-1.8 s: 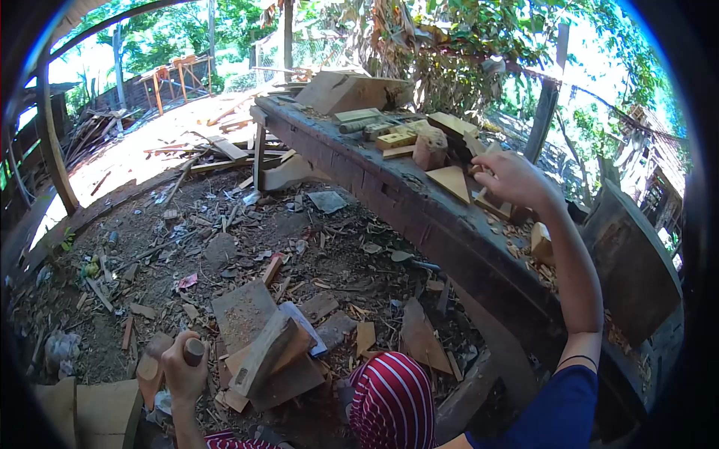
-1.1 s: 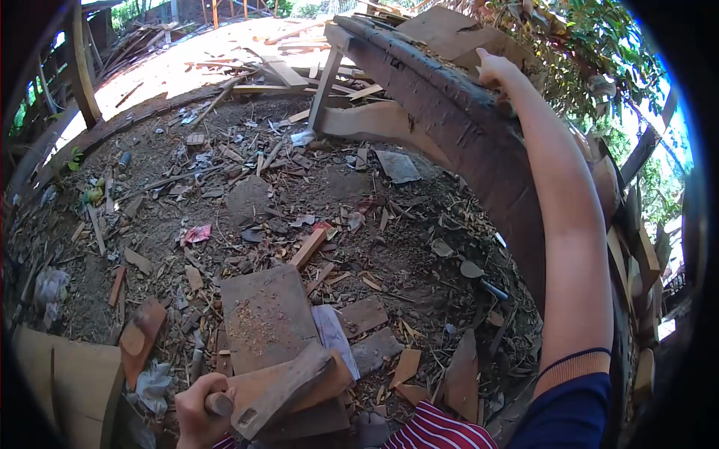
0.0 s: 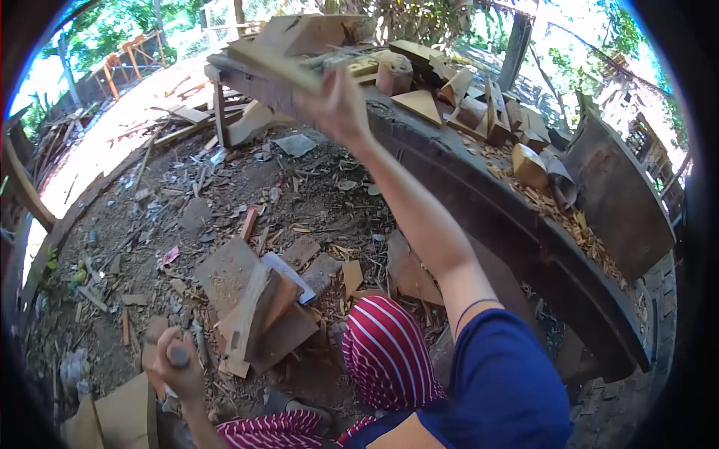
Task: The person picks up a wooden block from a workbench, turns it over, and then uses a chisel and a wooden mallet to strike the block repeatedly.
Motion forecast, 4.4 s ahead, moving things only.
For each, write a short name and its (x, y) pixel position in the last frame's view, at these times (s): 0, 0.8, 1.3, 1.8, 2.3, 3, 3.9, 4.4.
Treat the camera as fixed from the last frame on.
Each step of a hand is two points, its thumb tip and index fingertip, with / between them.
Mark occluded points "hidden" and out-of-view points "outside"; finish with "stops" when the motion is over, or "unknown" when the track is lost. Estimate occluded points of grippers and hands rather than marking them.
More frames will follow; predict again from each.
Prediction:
wooden-handled chisel: (176, 356) (188, 371) (154, 342) (146, 355) (162, 362) (160, 367) (174, 342) (171, 364)
small yellow wooden block: (529, 166) (529, 166) (530, 156) (486, 137) (438, 172) (417, 195) (195, 318) (179, 331)
flat wooden stick (mallet): (281, 67) (397, 326) (397, 326) (397, 326) (397, 326) (397, 326) hidden hidden
left hand: (185, 336)/(174, 331) (193, 340)/(187, 344) (162, 321)/(159, 324) (143, 327)/(143, 331) (138, 328)/(140, 333) (139, 333)/(141, 336) (191, 327)/(166, 302) (144, 322)/(155, 321)
right hand: (296, 98)/(327, 81) (394, 294)/(392, 271) (534, 141)/(537, 143) (510, 130)/(462, 119) (464, 156)/(419, 140) (428, 182)/(397, 171) (172, 289)/(165, 283) (156, 298)/(150, 302)

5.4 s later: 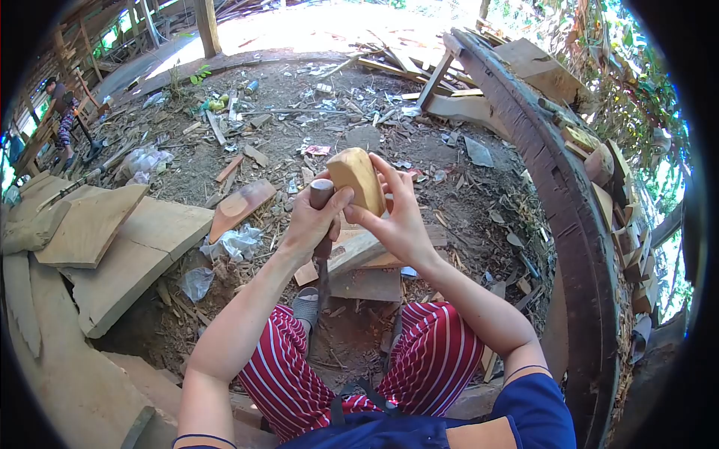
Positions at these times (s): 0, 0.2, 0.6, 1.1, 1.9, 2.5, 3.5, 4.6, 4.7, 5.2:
wooden-handled chisel: (322, 238) (321, 242) (319, 246) (340, 220) (343, 209) (343, 213) (363, 226) (349, 229) (351, 230) (329, 220)
small yellow wooden block: (357, 183) (343, 175) (335, 182) (384, 165) (373, 181) (372, 186) (387, 195) (627, 225) (626, 245) (626, 265)
left hand: (347, 189)/(344, 176) (328, 184)/(335, 181) (303, 174)/(332, 175) (367, 217)/(359, 179) (372, 218)/(352, 157) (361, 215)/(349, 150) (367, 230)/(380, 161) (364, 225)/(373, 184) (367, 232)/(376, 191) (356, 206)/(354, 191)
right hand: (350, 208)/(372, 161) (345, 214)/(349, 161) (328, 229)/(332, 166) (403, 159)/(378, 156) (398, 166)/(358, 161) (374, 178)/(372, 142) (406, 168)/(372, 158) (619, 226)/(630, 215) (619, 247)/(628, 235) (518, 305)/(518, 294)

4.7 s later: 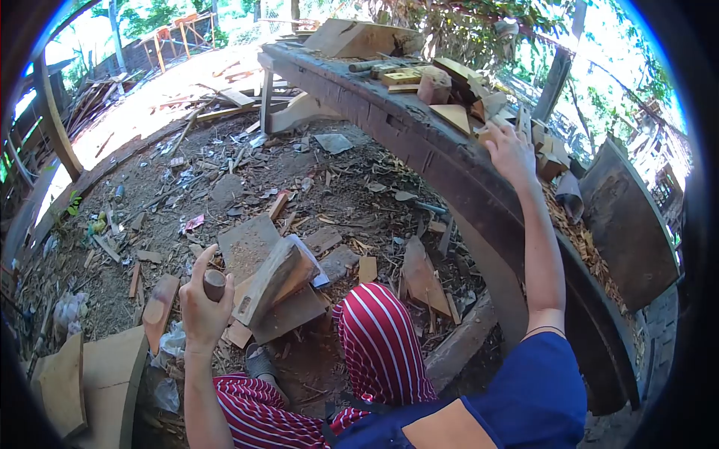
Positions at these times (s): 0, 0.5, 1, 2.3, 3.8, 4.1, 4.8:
wooden-handled chisel: (213, 285) (188, 288) (187, 314) (221, 266) (226, 240) (230, 234) (237, 228)
small yellow wooden block: (492, 135) (504, 153) stops
flat wooden stick (mallet): hidden hidden (392, 318) (356, 268) (338, 252) (340, 253) (348, 256)
left hand: (227, 279)/(213, 244) (202, 265)/(192, 255) (157, 266)/(154, 269) (193, 235)/(173, 243) (173, 220)/(202, 217) (178, 208)/(207, 207) (184, 200)/(213, 201)
right hand: (486, 141)/(490, 126) (414, 253)/(410, 244) (405, 338)/(402, 333) (367, 286)/(364, 282) (344, 263)/(345, 257) (347, 264)/(347, 259) (355, 266)/(355, 263)

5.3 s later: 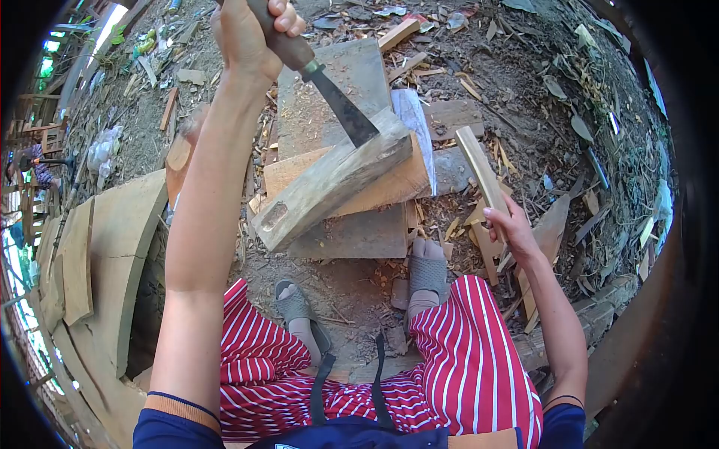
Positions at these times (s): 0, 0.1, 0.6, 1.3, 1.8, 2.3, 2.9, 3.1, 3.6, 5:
wooden-handled chisel: (301, 61) (300, 59) (292, 64) (291, 63) (303, 64) (328, 71) (329, 101) (333, 91) (322, 77) (291, 84)
flat wooden stick (mallet): (484, 177) (484, 181) (486, 189) (485, 189) (488, 169) hidden hidden hidden (445, 73) (416, 157)
left hand: outside outside outside/(243, 3) outside/(243, 1) outside (376, 11)/(347, 20) (382, 34)/(361, 57) (389, 28)/(366, 52) (356, 7)/(336, 20) outside/(271, 17)

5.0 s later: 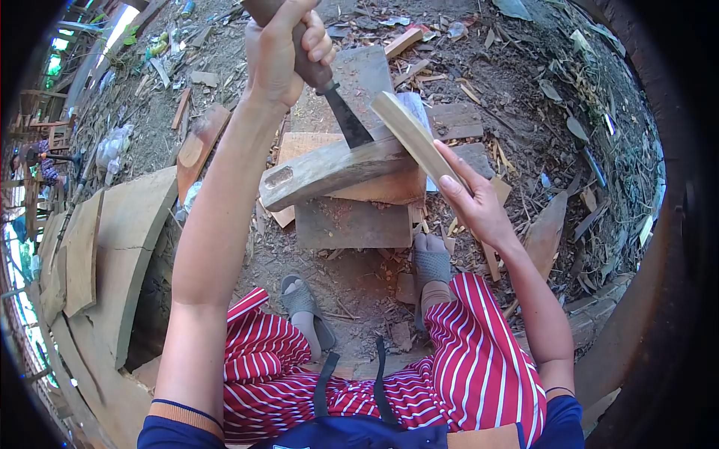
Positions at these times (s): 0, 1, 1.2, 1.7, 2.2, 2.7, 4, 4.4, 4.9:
wooden-handled chisel: (316, 74) (315, 72) (313, 81) (316, 95) (321, 78) (319, 62) (340, 76) (344, 70) (332, 74)
flat wooden stick (mallet): (420, 146) (424, 128) outside (207, 23) (423, 10) (419, 148) hidden (423, 152) hidden
left hand: outside/(302, 17) (332, 4)/(321, 15) (337, 16)/(322, 30) (350, 35)/(341, 48) (347, 15)/(337, 28) outside/(304, 11) outside/(330, 24) outside/(340, 12) (360, 17)/(350, 25)
right hand: (443, 177)/(437, 149) (453, 156)/(449, 123) unknown

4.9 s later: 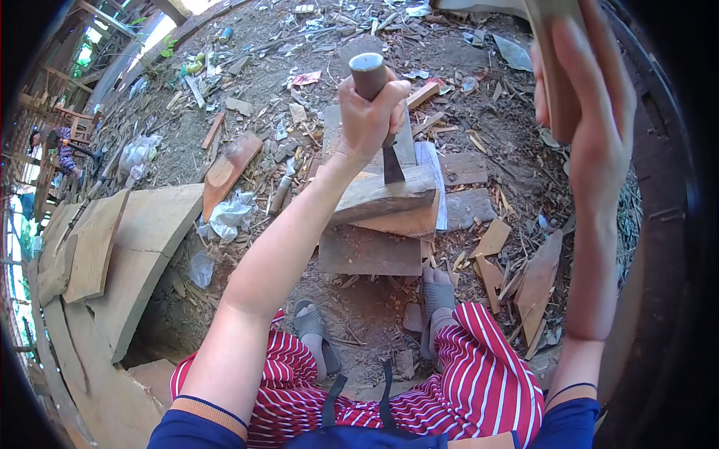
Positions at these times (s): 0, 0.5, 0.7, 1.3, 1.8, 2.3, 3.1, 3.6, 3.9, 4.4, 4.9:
wooden-handled chisel: (382, 123) (387, 134) (383, 135) (364, 110) (329, 124) (362, 123) (364, 117) (367, 120) (369, 129) (371, 133) (346, 123)
flat wooden stick (mallet): (558, 56) (392, 67) (398, 69) (432, 184) (434, 185) (435, 184) (435, 183) (439, 183) (524, 46) (389, 66) (432, 185)
left hand: (406, 84)/(397, 89) (414, 96)/(408, 100) (411, 93)/(403, 101) (365, 55)/(358, 67) (317, 60)/(320, 76) (358, 59)/(359, 76) (363, 54)/(357, 84) (379, 67)/(373, 75) (393, 86)/(384, 93) (392, 92)/(386, 102) (335, 60)/(331, 80)
right hand: (554, 34)/outside (437, 87)/(422, 48) (437, 105)/(417, 66) (452, 213)/(451, 186) (450, 213)/(449, 185) (451, 213)/(450, 186) (452, 213)/(451, 187) (457, 202)/(452, 180) (529, 55)/(505, 9) (438, 106)/(418, 58) (452, 208)/(447, 184)

